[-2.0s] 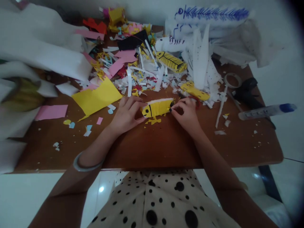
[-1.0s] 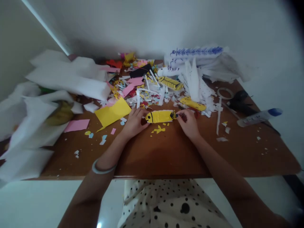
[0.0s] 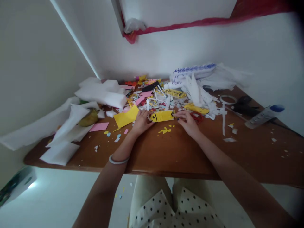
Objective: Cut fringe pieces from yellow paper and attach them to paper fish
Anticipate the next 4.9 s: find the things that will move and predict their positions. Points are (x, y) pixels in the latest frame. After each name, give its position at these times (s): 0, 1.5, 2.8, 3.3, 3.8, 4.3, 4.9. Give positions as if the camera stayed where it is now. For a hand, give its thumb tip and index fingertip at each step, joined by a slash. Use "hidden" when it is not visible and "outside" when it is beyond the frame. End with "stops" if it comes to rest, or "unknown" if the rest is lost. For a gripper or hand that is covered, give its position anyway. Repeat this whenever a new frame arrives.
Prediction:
left hand: (154, 121)/(153, 115) (156, 124)/(155, 118) (154, 124)/(153, 117) (155, 124)/(153, 117) (156, 124)/(155, 118) (158, 125)/(157, 118) (159, 125)/(158, 118)
right hand: (178, 120)/(179, 115) (179, 119)/(182, 118) (177, 125)/(176, 124) (177, 124)/(176, 122) (180, 120)/(180, 119) (181, 119)/(183, 116) (182, 119)/(183, 115)

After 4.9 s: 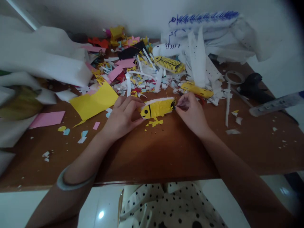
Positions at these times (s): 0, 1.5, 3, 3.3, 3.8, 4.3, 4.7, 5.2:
yellow paper fish with black eye and head stripe: (158, 108) (158, 106) (156, 105) (152, 101) stops
left hand: (146, 116)/(144, 107) (144, 115)/(142, 106) (143, 114)/(139, 105) (139, 111)/(135, 101) (139, 112)/(136, 102) stops
right hand: (178, 107)/(181, 102) (178, 104)/(186, 98) (176, 105)/(180, 100) (170, 116)/(167, 114) (171, 113)/(167, 112) (166, 115)/(162, 114) (164, 115)/(161, 117) (165, 115)/(163, 117)

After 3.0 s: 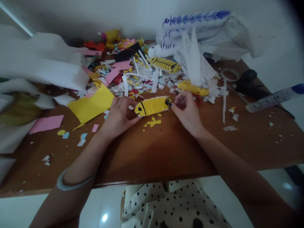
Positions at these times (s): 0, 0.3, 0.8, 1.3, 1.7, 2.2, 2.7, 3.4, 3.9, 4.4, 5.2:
left hand: (140, 115)/(136, 106) (136, 112)/(132, 102) (137, 113)/(133, 103) (138, 113)/(134, 104) (138, 114)/(135, 104) (138, 114)/(134, 105) (148, 121)/(149, 119) (148, 122)/(149, 122) (146, 121)/(148, 121) (147, 123)/(149, 123) (147, 123)/(150, 124)
right hand: (172, 105)/(176, 100) (167, 116)/(164, 114) (167, 113)/(164, 112) (163, 115)/(159, 114) (161, 115)/(158, 117) (162, 115)/(160, 117) (159, 116)/(163, 111) (155, 121)/(157, 114) (158, 119)/(158, 115) (157, 120)/(154, 121) (157, 120)/(154, 121)

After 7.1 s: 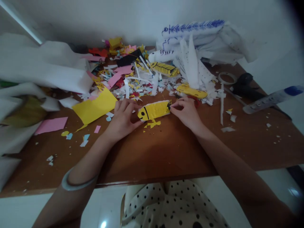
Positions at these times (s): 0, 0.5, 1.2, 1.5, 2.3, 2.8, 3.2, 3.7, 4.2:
yellow paper fish with black eye and head stripe: (154, 110) (154, 110) (155, 111) (155, 111) (147, 105) stops
left hand: (145, 119)/(141, 108) (144, 119)/(141, 108) (144, 119)/(143, 109) (144, 119)/(143, 108) (136, 114)/(133, 103) (137, 114)/(133, 103) (138, 115)/(134, 104) (137, 115)/(135, 105) (136, 117)/(134, 107)
right hand: (171, 108)/(171, 109) (172, 106)/(171, 107) (172, 103)/(171, 104) (171, 104)/(171, 104) (161, 120)/(158, 121) (159, 123)/(158, 124) (159, 123)/(158, 123) (159, 123)/(157, 124) (156, 124)/(154, 125)

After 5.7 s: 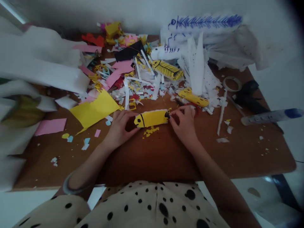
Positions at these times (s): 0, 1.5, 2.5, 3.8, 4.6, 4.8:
yellow paper fish with black eye and head stripe: (152, 118) (154, 121) (154, 122) (147, 112) (142, 113) (142, 113)
left hand: (139, 126)/(138, 116) (142, 127)/(141, 118) (142, 129)/(142, 119) (136, 122)/(133, 112) (137, 126)/(136, 114) (146, 134)/(147, 131)
right hand: (172, 117)/(171, 116) (172, 118)/(172, 118) (172, 117)/(171, 117) (156, 131)/(156, 129) (155, 131)/(153, 131) (153, 133)/(151, 133)

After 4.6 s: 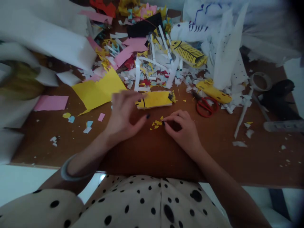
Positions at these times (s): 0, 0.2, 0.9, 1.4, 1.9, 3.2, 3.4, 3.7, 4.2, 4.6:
yellow paper fish with black eye and head stripe: (155, 99) (155, 99) (155, 99) (155, 99) (155, 100) (166, 111) stops
left hand: (147, 114)/(147, 99) (155, 124)/(157, 122) (154, 124)/(155, 124) (155, 125)/(157, 125) (142, 109)/(138, 94) (151, 116)/(152, 105) stops
right hand: (166, 122)/(163, 122) (163, 124)/(161, 124) (164, 125)/(162, 124) (165, 124)/(164, 124) (187, 110)/(186, 109) (187, 113)/(186, 114) stops

